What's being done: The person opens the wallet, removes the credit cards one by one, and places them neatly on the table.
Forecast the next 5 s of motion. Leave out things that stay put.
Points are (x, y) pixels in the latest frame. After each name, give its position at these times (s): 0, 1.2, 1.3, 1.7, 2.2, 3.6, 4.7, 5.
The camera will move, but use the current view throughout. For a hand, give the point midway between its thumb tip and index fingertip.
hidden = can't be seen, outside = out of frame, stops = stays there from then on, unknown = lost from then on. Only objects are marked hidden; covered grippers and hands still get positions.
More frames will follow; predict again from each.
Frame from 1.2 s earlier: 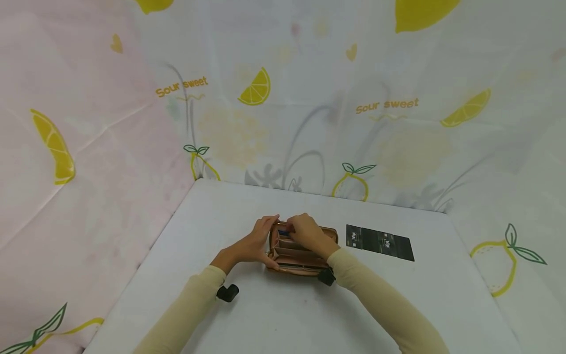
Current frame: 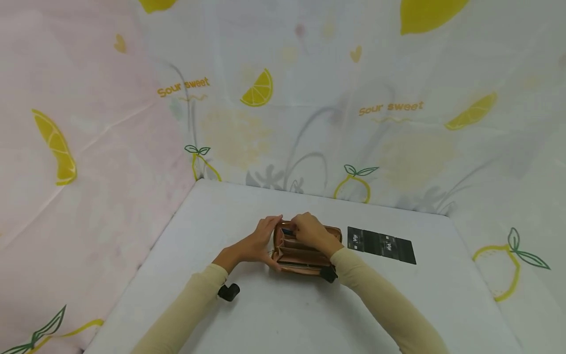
blue card: (289, 232) (291, 228) (293, 224) (319, 213) (384, 222) (424, 256) stops
right hand: (289, 231) (291, 224) (293, 219) (321, 210) (388, 221) (429, 256) (391, 234) (355, 232)

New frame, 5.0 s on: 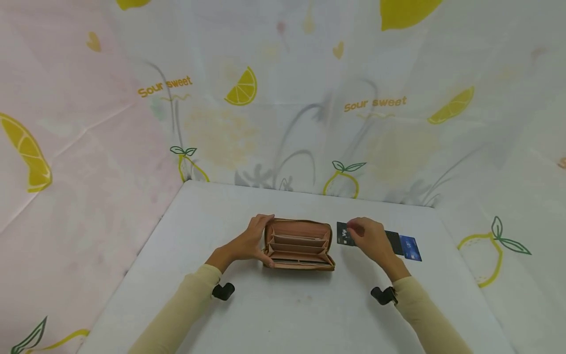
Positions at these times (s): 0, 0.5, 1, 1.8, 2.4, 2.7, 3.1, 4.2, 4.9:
black VIP card: hidden hidden hidden hidden hidden (304, 266) (303, 264) (349, 253) (346, 261)
right hand: (344, 228) (311, 259) (305, 266) (310, 263) (308, 266) (310, 273) (311, 270) (354, 253) (348, 262)

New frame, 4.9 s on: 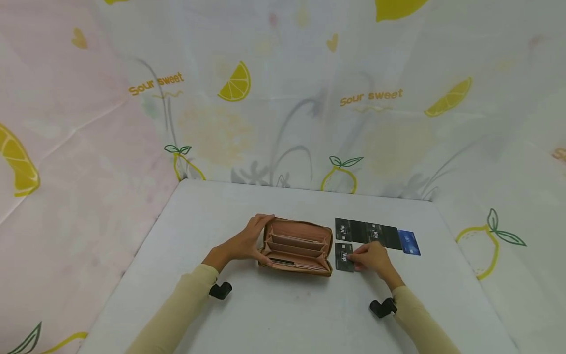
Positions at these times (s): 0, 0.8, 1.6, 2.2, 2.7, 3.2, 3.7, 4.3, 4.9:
right hand: (347, 259) (346, 261) (288, 254) (276, 262) (280, 262) (276, 265) (275, 263) (275, 269) (277, 269)

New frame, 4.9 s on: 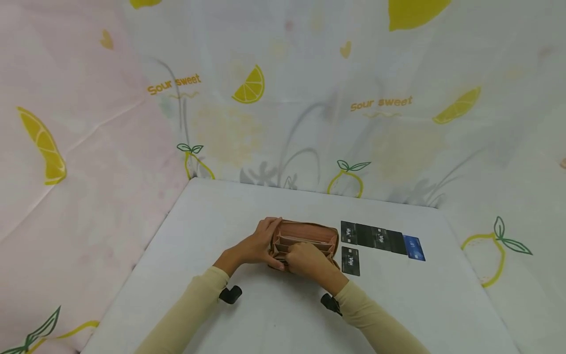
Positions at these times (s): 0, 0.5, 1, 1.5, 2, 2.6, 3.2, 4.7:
black VIP card: hidden hidden (283, 259) (305, 243) (346, 234) (375, 256) (373, 262) (373, 261)
right hand: (285, 267) (280, 267) (284, 261) (302, 242) (347, 234) (375, 254) (374, 266) (311, 260)

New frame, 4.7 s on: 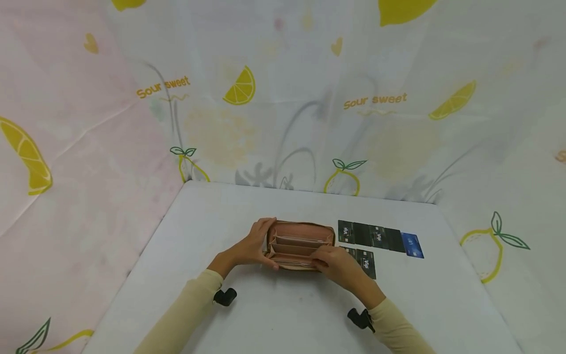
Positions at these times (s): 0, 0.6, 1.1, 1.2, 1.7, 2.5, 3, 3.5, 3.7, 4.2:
white card with black stripe: hidden hidden hidden hidden hidden hidden (321, 254) (368, 252) (382, 256) (391, 270)
right hand: (307, 261) (306, 265) (307, 262) (307, 261) (309, 265) (311, 261) (324, 257) (374, 256) (389, 260) (397, 274)

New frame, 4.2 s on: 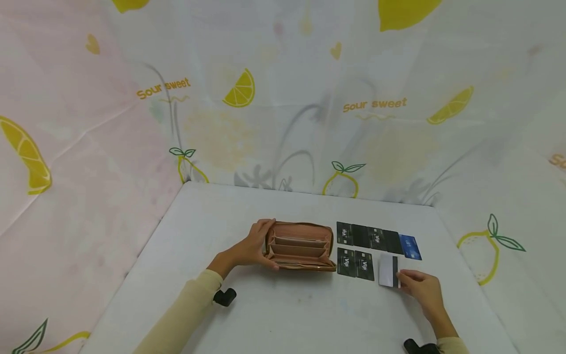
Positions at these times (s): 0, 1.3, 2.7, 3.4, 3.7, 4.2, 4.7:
right hand: (396, 276) (384, 277) (286, 264) (283, 265) (283, 266) (277, 267) (275, 271)

